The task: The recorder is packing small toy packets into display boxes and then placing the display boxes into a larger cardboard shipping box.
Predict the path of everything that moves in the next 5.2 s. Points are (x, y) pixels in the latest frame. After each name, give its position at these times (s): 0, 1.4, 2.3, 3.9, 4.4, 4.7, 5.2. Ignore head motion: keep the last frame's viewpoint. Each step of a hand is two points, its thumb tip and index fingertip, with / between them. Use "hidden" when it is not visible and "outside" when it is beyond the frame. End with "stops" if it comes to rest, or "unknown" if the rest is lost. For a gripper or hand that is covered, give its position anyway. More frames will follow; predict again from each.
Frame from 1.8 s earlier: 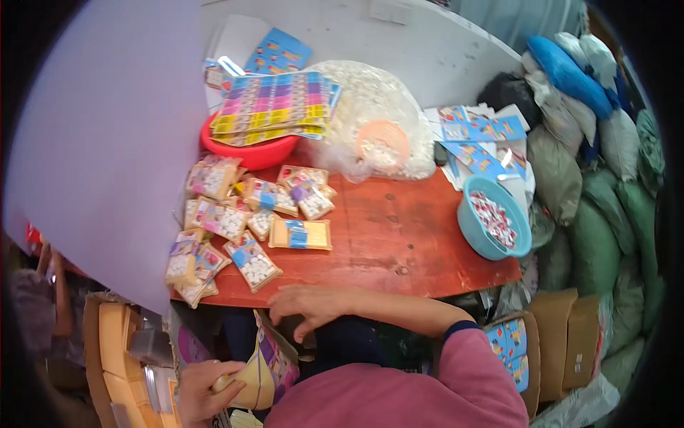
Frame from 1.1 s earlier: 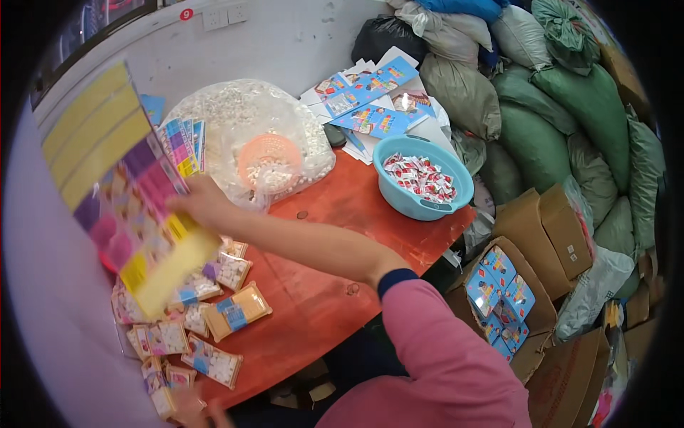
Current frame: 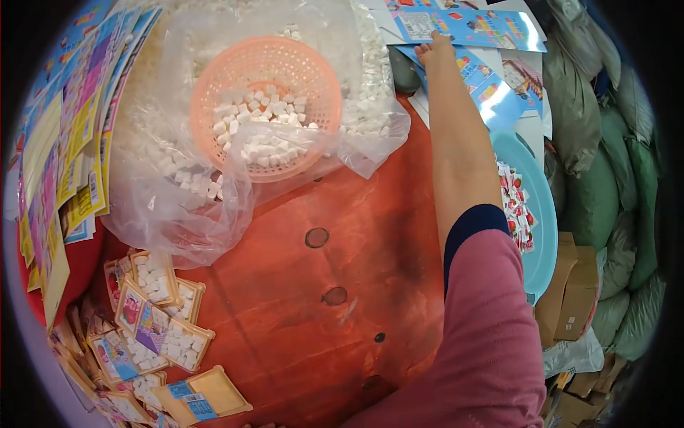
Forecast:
blue printed display box: (465, 29) (417, 420) hidden outside outside (394, 417) (352, 416)
left hand: outside outside/(197, 417) outside (78, 403)/(104, 377) (183, 339)/(189, 301) unknown
right hand: (432, 29)/(429, 36) (559, 276)/(543, 266) outside (452, 315)/(436, 317) (368, 316)/(332, 334) (388, 310)/(378, 314) (407, 305)/(378, 322)

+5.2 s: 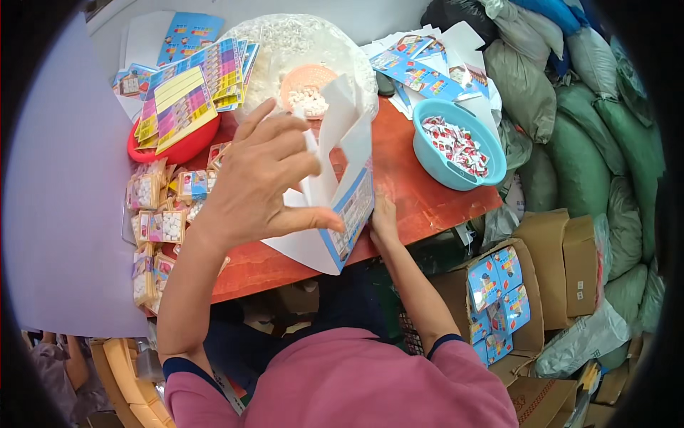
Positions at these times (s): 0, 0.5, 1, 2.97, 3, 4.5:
blue printed display box: (333, 198) (336, 194) (368, 191) (391, 178) (397, 179) (387, 179)
left hand: (337, 231)/(315, 160) (303, 194)/(290, 187) (314, 200)/(323, 191) (354, 145)/(372, 93) (371, 150)/(392, 99) (384, 170)/(373, 151)
right hand: (383, 185)/(366, 200) (389, 205)/(377, 212) (442, 185)/(449, 176) (459, 179)/(452, 174) (462, 182)/(456, 176) (442, 161)/(439, 159)

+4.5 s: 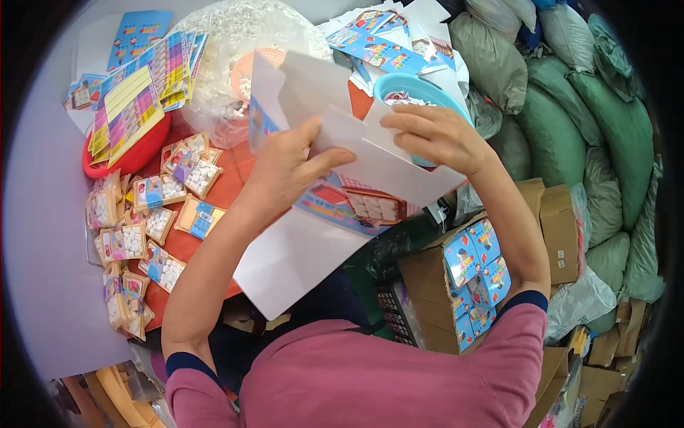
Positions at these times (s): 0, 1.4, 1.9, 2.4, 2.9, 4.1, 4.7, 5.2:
blue printed display box: (347, 166) (348, 193) (350, 192) (358, 190) (344, 186) (350, 185) (352, 194) (353, 196)
left hand: (343, 157)/(330, 136) (328, 243)/(312, 207) (300, 202)/(256, 160) (297, 204)/(288, 156) (299, 201)/(270, 183) (299, 199)/(279, 175) (304, 206)/(282, 178) (308, 212)/(284, 181)
right hand: (409, 141)/(406, 139) (390, 222)/(393, 193) (386, 239)/(386, 211) (364, 214)/(379, 180) (314, 153)/(304, 153) (370, 161)/(373, 132) (366, 157)/(377, 132) (368, 167)/(375, 139)

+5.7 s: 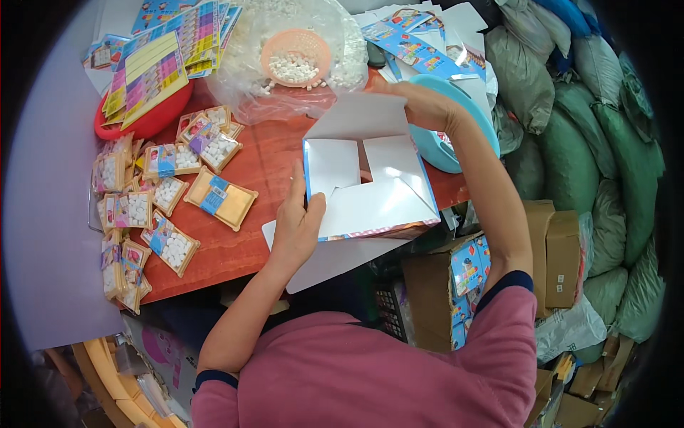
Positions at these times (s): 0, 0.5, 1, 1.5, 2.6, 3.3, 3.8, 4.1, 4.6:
blue printed display box: (369, 184) (373, 197) (373, 191) (496, 202) (345, 129) stops
toy packet with blue label: (221, 198) (221, 198) (221, 198) (221, 198) (221, 198) (216, 194) (210, 255) (197, 261) (189, 287)
toy packet with purple label: (211, 143) (211, 143) (211, 143) (211, 143) (211, 143) (211, 143) (211, 143) (217, 143) (190, 296)
left hand: (317, 193)/(296, 163) (321, 199)/(302, 169) (323, 188)/(308, 168) (452, 281)/(506, 274) (349, 182)/(338, 167) (222, 256)/(229, 248) (200, 251)/(208, 238) (180, 262)/(191, 243) (183, 291)/(178, 280)
right hand: (379, 91)/(367, 91) (353, 180)/(343, 139) (388, 134)/(387, 122) (532, 161)/(518, 144) (401, 127)/(401, 126) (232, 215)/(233, 181) (219, 159)/(236, 141) (231, 161)/(233, 157) (184, 171)/(171, 136)

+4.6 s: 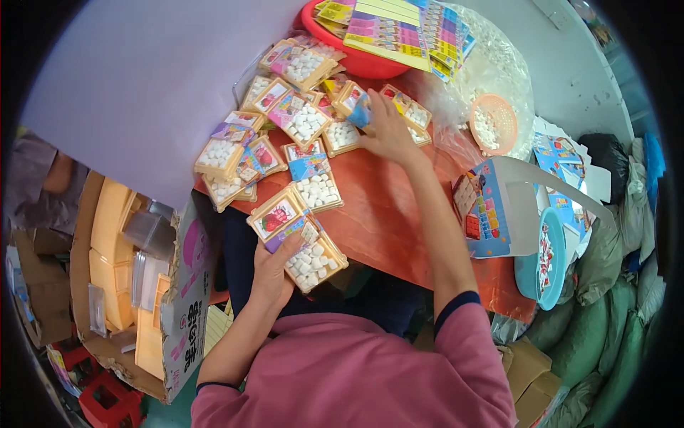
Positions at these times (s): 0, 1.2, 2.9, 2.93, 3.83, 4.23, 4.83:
blue printed display box: (495, 211) (495, 211) (495, 211) (495, 211) (485, 222) (469, 222) (472, 221)
toy packet with blue label: (312, 174) (275, 265) hidden hidden hidden hidden hidden
stack of toy packets: hidden hidden (376, 209) (376, 208) (527, 210) (483, 206) (483, 198)
left hand: (296, 232)/(289, 216) (252, 260)/(257, 238) (364, 262)/(376, 197) (364, 261)/(378, 202) (478, 219)/(491, 213) (489, 206)/(495, 175) (458, 163)/(459, 172)
right hand: (362, 131)/(375, 94) (268, 244)/(273, 195) (365, 262)/(377, 195) (363, 261)/(374, 197) (519, 209)/(527, 201) (479, 201)/(470, 194) (478, 192)/(461, 198)

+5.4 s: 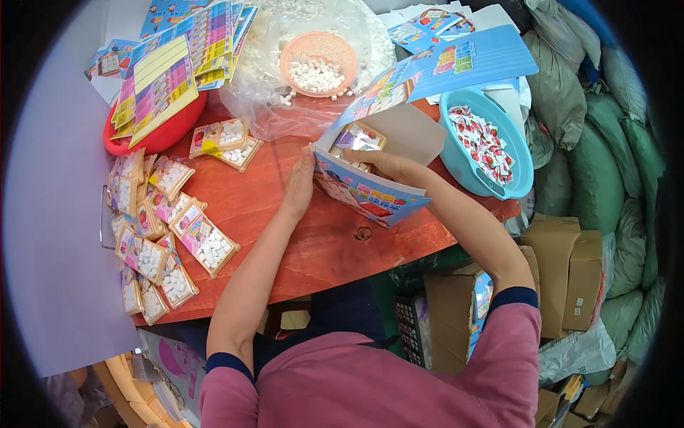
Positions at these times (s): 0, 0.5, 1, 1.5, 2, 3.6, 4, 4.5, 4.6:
blue printed display box: (376, 171) (393, 156) (363, 181) stops
toy packet with pink label: (142, 254) (142, 254) (142, 254) (140, 243) (156, 225) hidden hidden hidden hidden
toy packet with purple label: (131, 289) (131, 289) (131, 289) (129, 288) (150, 274) hidden hidden hidden hidden
toy packet with pink label: (204, 239) (204, 239) (205, 223) hidden hidden (211, 344) hidden hidden hidden
toy packet with blue label: (174, 275) (174, 275) (174, 275) (174, 275) (174, 275) (175, 250) (196, 342) (205, 359) (201, 360)
toy packet with yellow label: (152, 300) (152, 300) (152, 300) (152, 300) (152, 300) (152, 300) (152, 300) (149, 267) (161, 279)
left hand: (302, 146)/(329, 143) (298, 212)/(281, 193) (188, 294)/(195, 287) (141, 313)/(132, 307) (167, 300)/(158, 292) (199, 359)/(199, 333) (194, 350)/(188, 334) (196, 367)/(193, 349) (192, 366)/(188, 349)
right hand: (342, 149)/(340, 165) (404, 148)/(419, 141) (211, 256)/(207, 202) (151, 260)/(139, 211) (162, 254)/(171, 191) (180, 272)/(176, 230) (208, 355)/(177, 326) (149, 296)/(136, 257) (163, 295)/(146, 258)

